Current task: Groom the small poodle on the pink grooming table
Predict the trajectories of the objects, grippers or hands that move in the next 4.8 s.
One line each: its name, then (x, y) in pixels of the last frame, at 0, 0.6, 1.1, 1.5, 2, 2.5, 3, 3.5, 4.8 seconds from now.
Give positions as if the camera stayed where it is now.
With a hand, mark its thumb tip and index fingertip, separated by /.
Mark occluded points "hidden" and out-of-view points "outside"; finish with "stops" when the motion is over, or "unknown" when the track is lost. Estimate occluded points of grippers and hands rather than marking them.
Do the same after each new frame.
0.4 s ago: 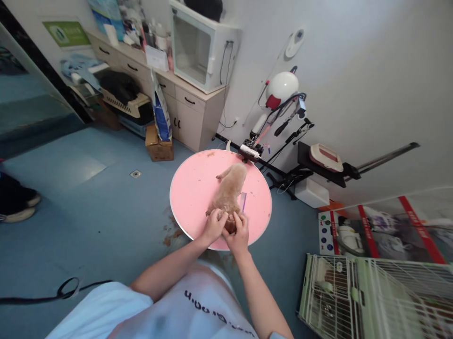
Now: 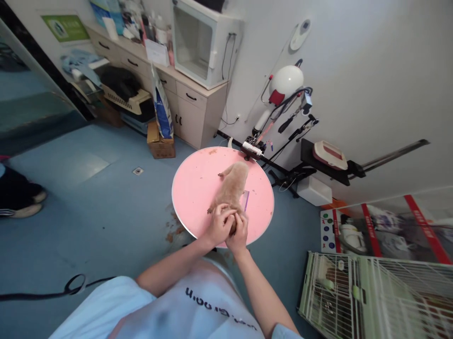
small tan poodle: (231, 191) (233, 194) (236, 198) (236, 197) (236, 198) (237, 198) (236, 197) (235, 197) (234, 200)
metal scissor-style forceps: hidden hidden (257, 258) (258, 254) (261, 258) (264, 263) (260, 254) (261, 253) (282, 249)
left hand: (228, 216)/(233, 212) (234, 223)/(241, 218) (244, 228)/(250, 224) (245, 229)/(252, 224) (248, 229)/(255, 226) (248, 230)/(255, 226) (249, 228)/(256, 225) (249, 228)/(256, 225) (242, 213)/(249, 216)
right hand: (226, 227)/(236, 214) (238, 233)/(246, 222) (270, 269)/(254, 268) (271, 260)/(253, 259) (267, 269)/(257, 260) (271, 277)/(258, 268) (263, 262)/(253, 257) (261, 261)/(253, 255) (277, 267)/(274, 252)

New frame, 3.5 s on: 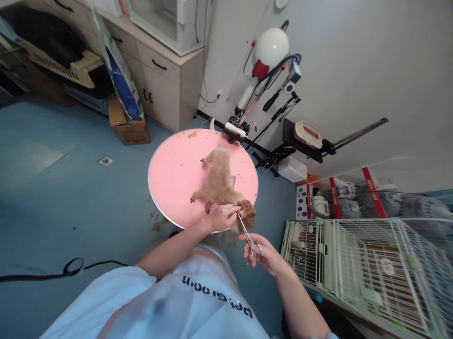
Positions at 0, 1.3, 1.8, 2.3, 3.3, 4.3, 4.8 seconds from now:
small tan poodle: (220, 184) (219, 187) (220, 190) (218, 189) (205, 181) (201, 183) (205, 186)
metal scissor-style forceps: (248, 236) (268, 231) (235, 209) hidden hidden (219, 199) (222, 204)
left hand: (235, 213)/(242, 209) (228, 199)/(235, 201) (222, 209)/(227, 214) (213, 202)/(221, 201) (201, 203)/(206, 204) (199, 204)/(204, 200) (209, 215)/(210, 207)
right hand: (248, 245)/(240, 239) (263, 249)/(260, 234) (229, 207)/(225, 208) (221, 200)/(218, 198) (209, 198)/(205, 198) (211, 197)/(206, 204) (217, 202)/(211, 209)

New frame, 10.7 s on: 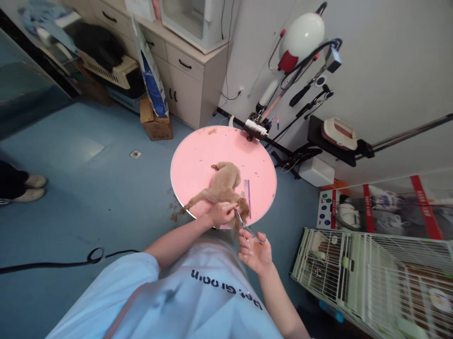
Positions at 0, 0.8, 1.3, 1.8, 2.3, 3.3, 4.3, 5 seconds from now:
left hand: (232, 210)/(238, 205) (233, 209)/(238, 205) (234, 209)/(239, 204) (234, 208)/(239, 204) (235, 201)/(234, 209) (233, 207)/(239, 205) stops
right hand: (256, 233)/(242, 232) (248, 235)/(240, 226) (255, 233)/(242, 230) (254, 238)/(245, 229) (251, 242)/(239, 233) (252, 237)/(242, 231) (255, 234)/(245, 231) (250, 233)/(243, 225)

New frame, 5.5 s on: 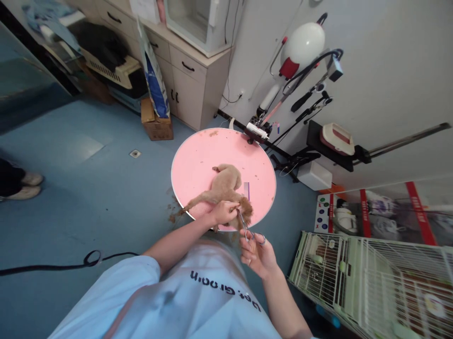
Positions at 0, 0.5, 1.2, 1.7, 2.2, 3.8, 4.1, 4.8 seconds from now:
metal scissor-style forceps: (246, 228) (242, 225) (245, 226) (246, 227) (248, 226) (292, 226) (261, 253) (255, 233)
right hand: (254, 234)/(243, 232) (248, 228)/(239, 224) (250, 231)/(241, 227) (255, 233)/(243, 230) (254, 234)/(244, 226) (280, 235)/(278, 226) (249, 244)/(245, 243) (263, 241)/(250, 232)

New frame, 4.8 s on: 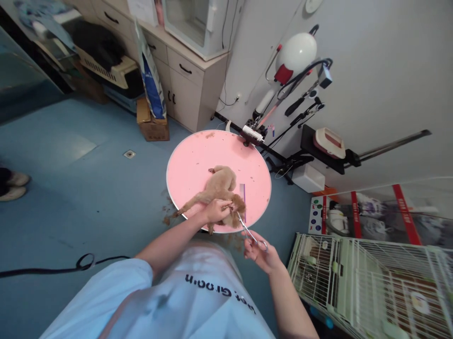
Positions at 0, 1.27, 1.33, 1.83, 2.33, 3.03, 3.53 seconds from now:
small tan poodle: (220, 188) (224, 185) (226, 184) (220, 186) (216, 185) (208, 189) (212, 188)
metal scissor-style forceps: (250, 234) (255, 213) (250, 204) (227, 199) (232, 199) (218, 208) (225, 209)
left hand: (228, 209)/(233, 207) (228, 205)/(231, 209) (229, 205)/(231, 209) (219, 206)/(223, 208) (222, 211)/(228, 210) (204, 215)/(214, 212) (209, 213)/(219, 209)
right hand: (257, 242)/(245, 233) (245, 218)/(245, 222) (242, 209)/(241, 211) (222, 200)/(220, 204) (225, 203)/(225, 207) (210, 215)/(209, 218) (216, 213)/(214, 212)

